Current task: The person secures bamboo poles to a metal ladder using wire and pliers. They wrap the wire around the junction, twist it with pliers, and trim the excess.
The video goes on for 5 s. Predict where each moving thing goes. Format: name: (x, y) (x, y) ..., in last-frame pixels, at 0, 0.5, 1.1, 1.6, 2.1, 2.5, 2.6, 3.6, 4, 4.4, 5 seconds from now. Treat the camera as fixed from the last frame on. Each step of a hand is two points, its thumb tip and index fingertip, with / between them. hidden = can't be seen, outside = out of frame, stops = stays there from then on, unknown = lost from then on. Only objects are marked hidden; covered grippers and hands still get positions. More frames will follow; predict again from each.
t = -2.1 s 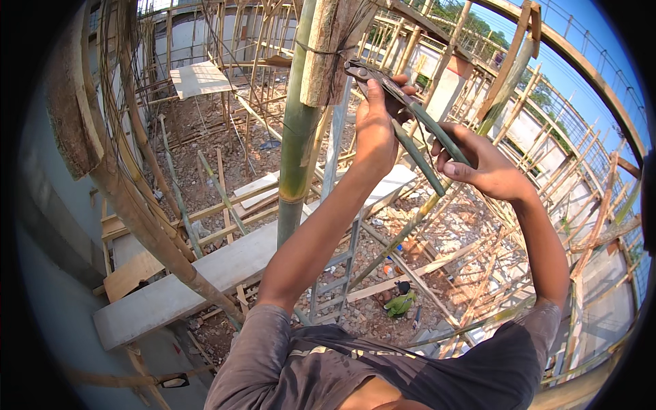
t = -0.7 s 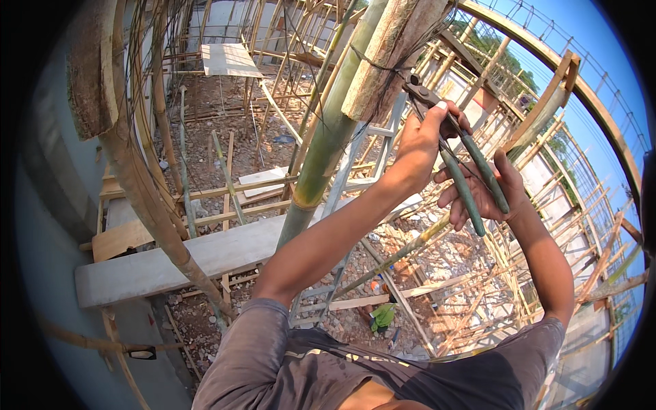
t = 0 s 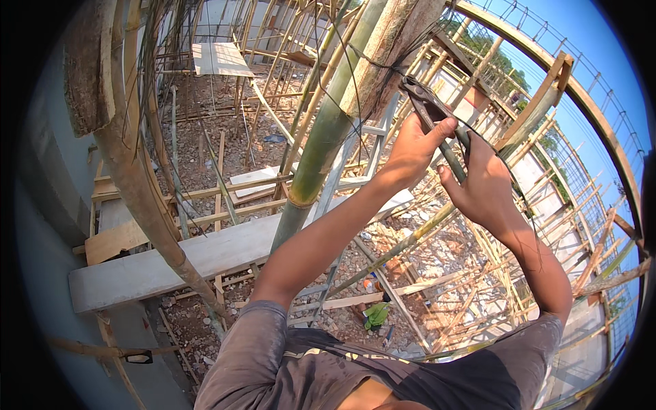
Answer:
green-handled pincer pliers: (439, 125) (438, 131) (446, 128) (449, 141) (437, 141) (446, 118) (445, 120) (434, 125) (429, 141) (433, 196) (430, 263)
black tie wire: (401, 75) (400, 72) (408, 77) (412, 75) (417, 80) (406, 76) (408, 77) (420, 82) (420, 82) (420, 82) (423, 75)
left hand: (454, 117)/(453, 116) (437, 117)/(445, 115) (409, 123)/(412, 126) (460, 120)/(462, 135) (443, 123)/(442, 123) (471, 92)/(459, 103) (470, 96)/(457, 105) (422, 110)/(428, 108) (417, 129)/(427, 130) (419, 180)/(425, 185) (413, 65)/(439, 69)
right hand: (450, 169)/(465, 134) (456, 168)/(429, 170) (449, 178)/(466, 156) (498, 143)/(436, 166) (441, 177)/(438, 185) (468, 168)/(482, 156) (459, 177)/(480, 161) (474, 135)/(472, 147) (469, 154)/(455, 165) (463, 223)/(455, 220) (452, 283)/(444, 281)

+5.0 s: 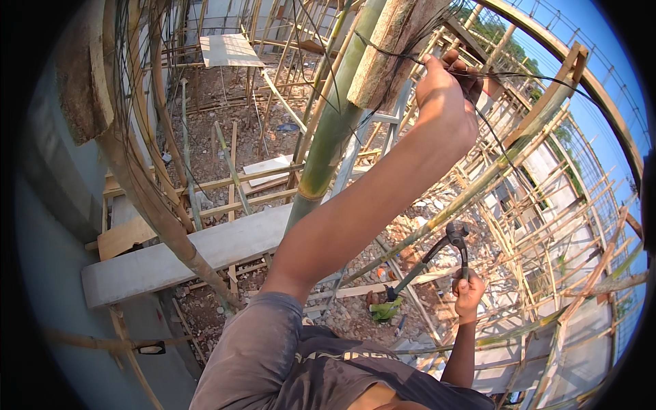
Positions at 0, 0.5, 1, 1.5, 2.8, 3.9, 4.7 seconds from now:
green-handled pincer pliers: (443, 258) (490, 186) (449, 108) (449, 108) (464, 123) (485, 93) (465, 30)
black tie wire: (436, 66) (425, 76) (423, 69) (420, 67) (413, 62) (415, 58) (409, 51)
left hand: (425, 54)/(453, 59) (427, 73)/(434, 76) (453, 150)/(472, 165) (425, 133)/(435, 147) (450, 129)/(468, 146) (462, 52)/(485, 67) (391, 133)/(345, 90)
right hand: (463, 280)/(456, 277) (503, 217)/(498, 216) (493, 137)/(491, 136) (503, 124)/(497, 136) (491, 157)/(491, 149) (530, 119)/(531, 83) (520, 10)/outside

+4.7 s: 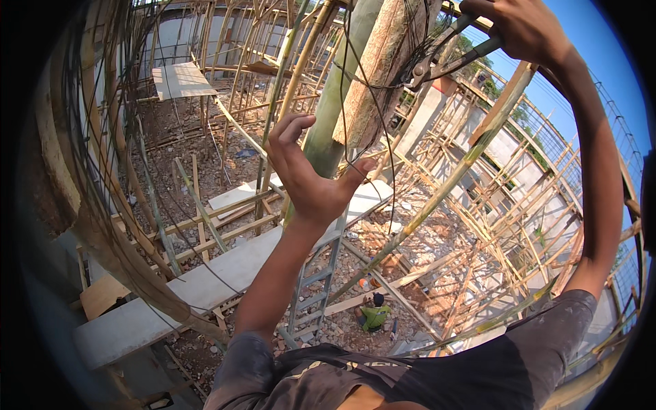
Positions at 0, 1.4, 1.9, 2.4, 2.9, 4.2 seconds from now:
green-handled pincer pliers: (451, 53) (430, 64) (423, 54) (452, 87) (463, 133) (457, 131)
black tie wire: (402, 84) (385, 84) (372, 79) (383, 79) (400, 87) (399, 90)
left hand: (387, 171)/(334, 128) (372, 150)/(316, 110) (364, 147)/(312, 109) (368, 139)/(311, 116) (435, 109)/(450, 110) (434, 101)/(452, 94)
right hand: (507, 30)/(481, 16) (477, 37)/(461, 29) (467, 35)/(459, 28) (509, 100)/(504, 68) (499, 159)/(504, 135) (477, 183)/(499, 147)

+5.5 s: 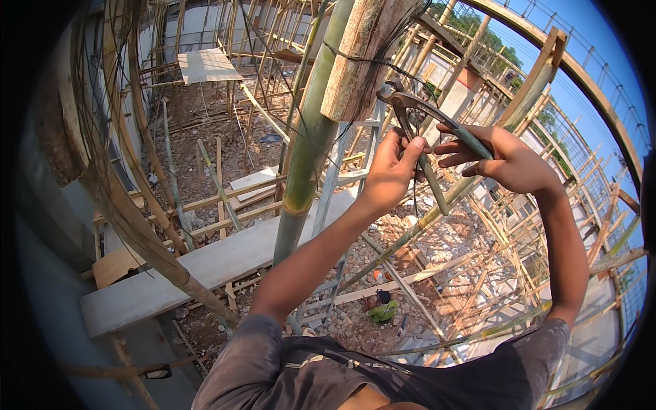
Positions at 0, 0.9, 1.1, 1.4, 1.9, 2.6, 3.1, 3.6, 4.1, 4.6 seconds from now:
green-handled pincer pliers: (426, 131) (547, 237) (520, 205) (462, 138) (441, 129) (435, 110) (447, 116) (438, 100) (447, 97) (446, 116)
black tie wire: (402, 72) (409, 90) (403, 85) (409, 91) (413, 91) (404, 79) (405, 79) (389, 75) (393, 65) (390, 64)
left hand: (417, 136)/(419, 140) (391, 80)/(413, 86) (394, 82)/(393, 85) (407, 105)/(434, 114) (433, 139)/(433, 131) (427, 131)/(429, 120) (450, 130)/(447, 116) (431, 111)/(436, 106) (456, 109)/(452, 99) (440, 73)/(443, 94)
right hand: (485, 169)/(448, 130) (521, 273)/(543, 239) (500, 240)/(512, 198) (474, 184)/(462, 140) (467, 168)/(439, 138) (486, 141)/(465, 126) (485, 149)/(462, 120) (472, 142)/(475, 129) (490, 118)/(491, 102) (481, 168)/(465, 177)

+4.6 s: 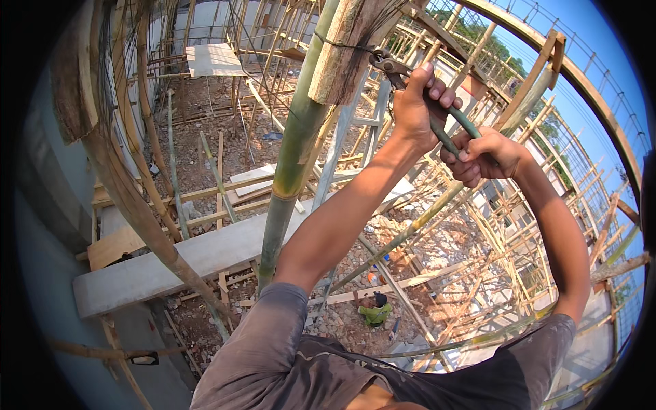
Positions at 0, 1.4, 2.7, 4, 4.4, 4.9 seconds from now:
green-handled pincer pliers: (426, 100) (429, 82) (425, 86) (427, 96) (433, 84) (428, 93)
black tie wire: (373, 53) (385, 51) (374, 54) (388, 54) (385, 53) (383, 58)
left hand: (420, 59)/(424, 81) (421, 115)/(427, 110) (438, 62)/(442, 79) (437, 93)/(440, 86) (394, 203)/(402, 208) (398, 131)/(369, 105)
right hand: (462, 151)/(447, 162) (449, 123)/(452, 118) (457, 129)/(451, 139) (440, 138)/(440, 133) (465, 110)/(475, 96) (454, 122)/(468, 107)

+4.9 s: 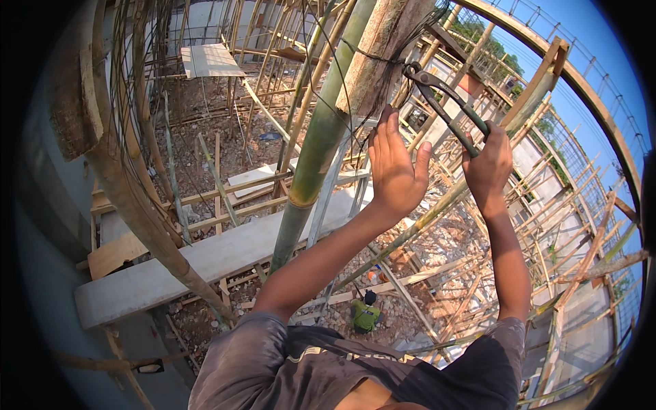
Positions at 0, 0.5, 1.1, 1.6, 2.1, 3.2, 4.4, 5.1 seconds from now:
green-handled pincer pliers: (449, 105) (454, 100) (449, 125) (422, 160) (417, 133) (422, 135) (340, 272) (306, 276)
black tie wire: (406, 68) (410, 79) (413, 79) (403, 82) (387, 87) (396, 84) (299, 247) (293, 255)
left hand: (423, 144)/(394, 116) (415, 114)/(406, 96) (408, 113)/(404, 101) (404, 111)/(404, 108) (391, 106)/(397, 109) (395, 108)/(396, 106) (310, 258)/(306, 255) (319, 270)/(310, 267)
right hand: (473, 134)/(488, 121) (484, 133)/(488, 105) (477, 173)/(461, 122) (413, 217)/(416, 174) (419, 199)/(404, 149) (414, 155)/(412, 180) (333, 284)/(328, 270) (301, 296)/(305, 273)

